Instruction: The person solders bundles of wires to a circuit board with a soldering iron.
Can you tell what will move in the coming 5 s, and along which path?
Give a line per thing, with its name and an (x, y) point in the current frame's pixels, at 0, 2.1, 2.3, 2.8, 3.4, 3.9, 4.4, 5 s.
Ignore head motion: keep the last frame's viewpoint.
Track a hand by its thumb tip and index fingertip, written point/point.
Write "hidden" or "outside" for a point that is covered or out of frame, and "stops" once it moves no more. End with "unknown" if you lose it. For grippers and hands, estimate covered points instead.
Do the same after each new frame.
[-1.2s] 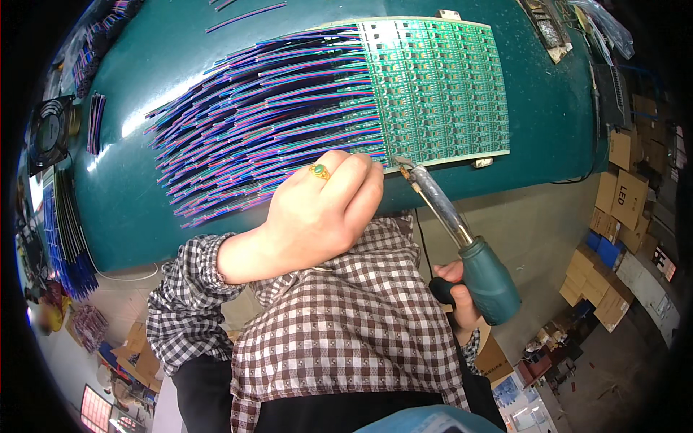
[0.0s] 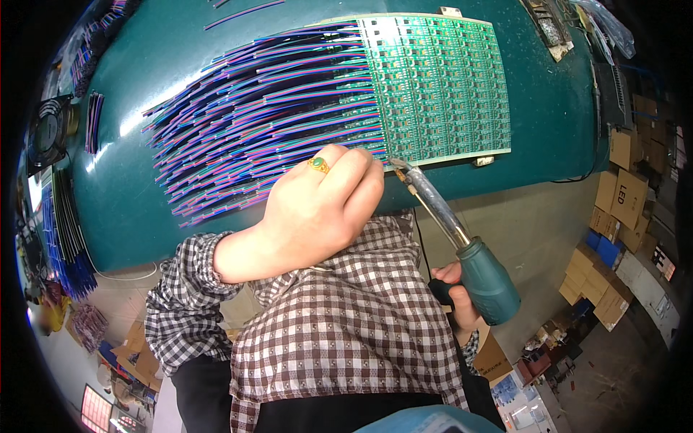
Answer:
teal soldering gun: hidden (475, 254) (476, 255) (475, 254) (473, 251) (472, 250) (485, 248) (628, 181)

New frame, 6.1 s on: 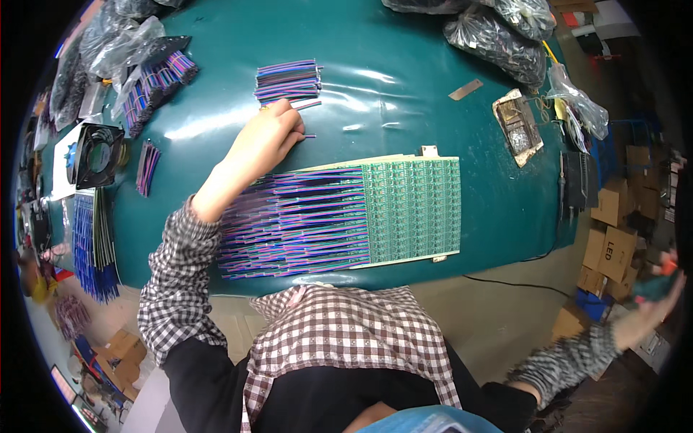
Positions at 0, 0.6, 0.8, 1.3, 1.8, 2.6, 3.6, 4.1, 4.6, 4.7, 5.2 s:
teal soldering gun: hidden (517, 216) (501, 219) (487, 231) (463, 244) (455, 247) stops
left hand: (300, 137)/(295, 132) (358, 185)/(372, 168) (362, 191)/(376, 170) stops

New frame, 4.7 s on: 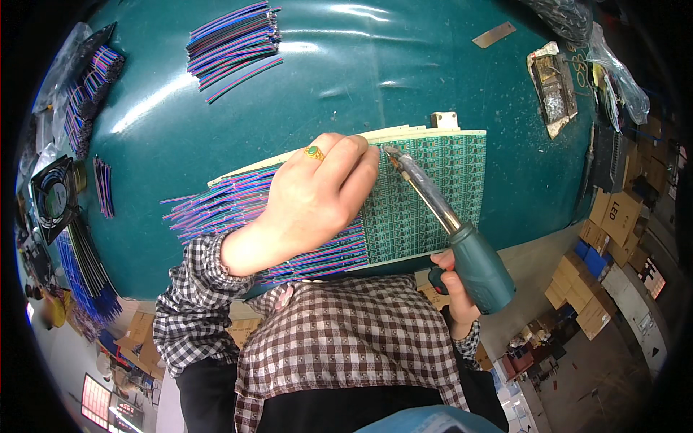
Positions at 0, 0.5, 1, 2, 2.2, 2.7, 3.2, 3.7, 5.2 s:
teal soldering gun: (465, 236) (470, 240) (467, 238) (471, 241) (470, 241) (465, 238) (471, 240) (507, 233) (513, 223)
multicolored ribbon wire: (244, 79) (244, 79) (244, 79) (244, 79) (244, 79) (244, 79) (244, 79) (244, 79) (272, 85)
left hand: (356, 176)/(370, 151) (355, 176)/(370, 150) (353, 176)/(370, 150) (350, 176)/(372, 150) (350, 176)/(372, 149) (352, 175)/(373, 150) (354, 174)/(375, 148) (292, 151)/(315, 124) (267, 90)/(256, 84)
right hand: (425, 277)/(453, 241) (433, 280)/(459, 240) (429, 281)/(457, 242) (430, 281)/(458, 243) (431, 282)/(457, 244) (426, 282)/(457, 243) (433, 282)/(461, 245) (495, 275)/(484, 231) (507, 264)/(492, 224)

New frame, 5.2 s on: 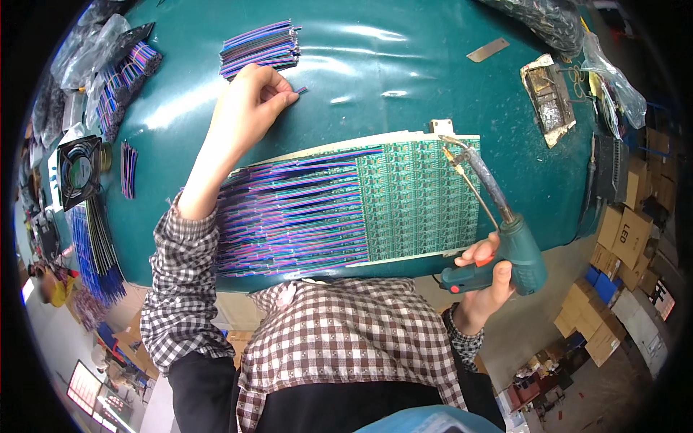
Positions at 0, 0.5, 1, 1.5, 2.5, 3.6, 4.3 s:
teal soldering gun: (512, 227) (507, 232) (495, 238) (476, 247) (468, 247) stops
left hand: (290, 98)/(281, 92) (360, 188)/(375, 160) (365, 189)/(380, 163) (363, 192)/(382, 163) unknown
right hand: (506, 266)/(493, 230) (498, 272)/(487, 236) (484, 278)/(480, 238) (452, 285)/(460, 258) (431, 284)/(458, 252) stops

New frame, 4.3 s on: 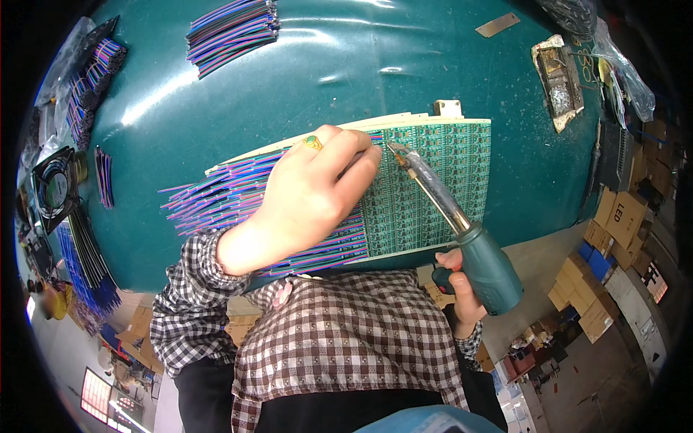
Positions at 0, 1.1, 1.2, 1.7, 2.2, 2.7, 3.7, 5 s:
right hand: (434, 279)/(461, 239) (433, 279)/(461, 241) (435, 280)/(461, 241) (447, 279)/(455, 254) (449, 277)/(454, 255) (432, 279)/(457, 243) (445, 278)/(454, 255) (454, 277)/(452, 258)

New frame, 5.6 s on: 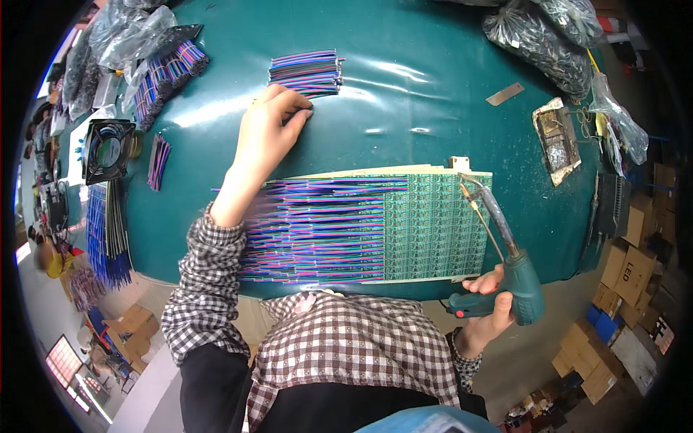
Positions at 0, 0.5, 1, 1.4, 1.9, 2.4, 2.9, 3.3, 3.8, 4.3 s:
teal soldering gun: (516, 261) (517, 260) (515, 263) (513, 263) (516, 266) (512, 270) (496, 277) (481, 278) stops
multicolored ribbon wire: hidden (319, 89) (331, 117) (333, 119) (318, 111) hidden hidden hidden hidden hidden
multicolored ribbon wire: hidden (321, 81) (331, 112) (333, 112) (314, 118) stops
multicolored ribbon wire: hidden (320, 95) (329, 128) (334, 129) (321, 133) stops
left hand: (305, 114)/(305, 104) (308, 98)/(306, 92) (316, 123)/(319, 119) (319, 127)/(319, 122) (313, 123)/(317, 115) (383, 212)/(401, 193) (387, 218)/(402, 197) stops
right hand: (507, 296)/(501, 264) (506, 294)/(499, 263) (504, 295)/(498, 265) (505, 295)/(496, 266) (507, 297)/(497, 267) (502, 305)/(495, 273) (481, 311)/(480, 279) (456, 309)/(466, 286) (441, 308)/(463, 282) (440, 311)/(466, 283)

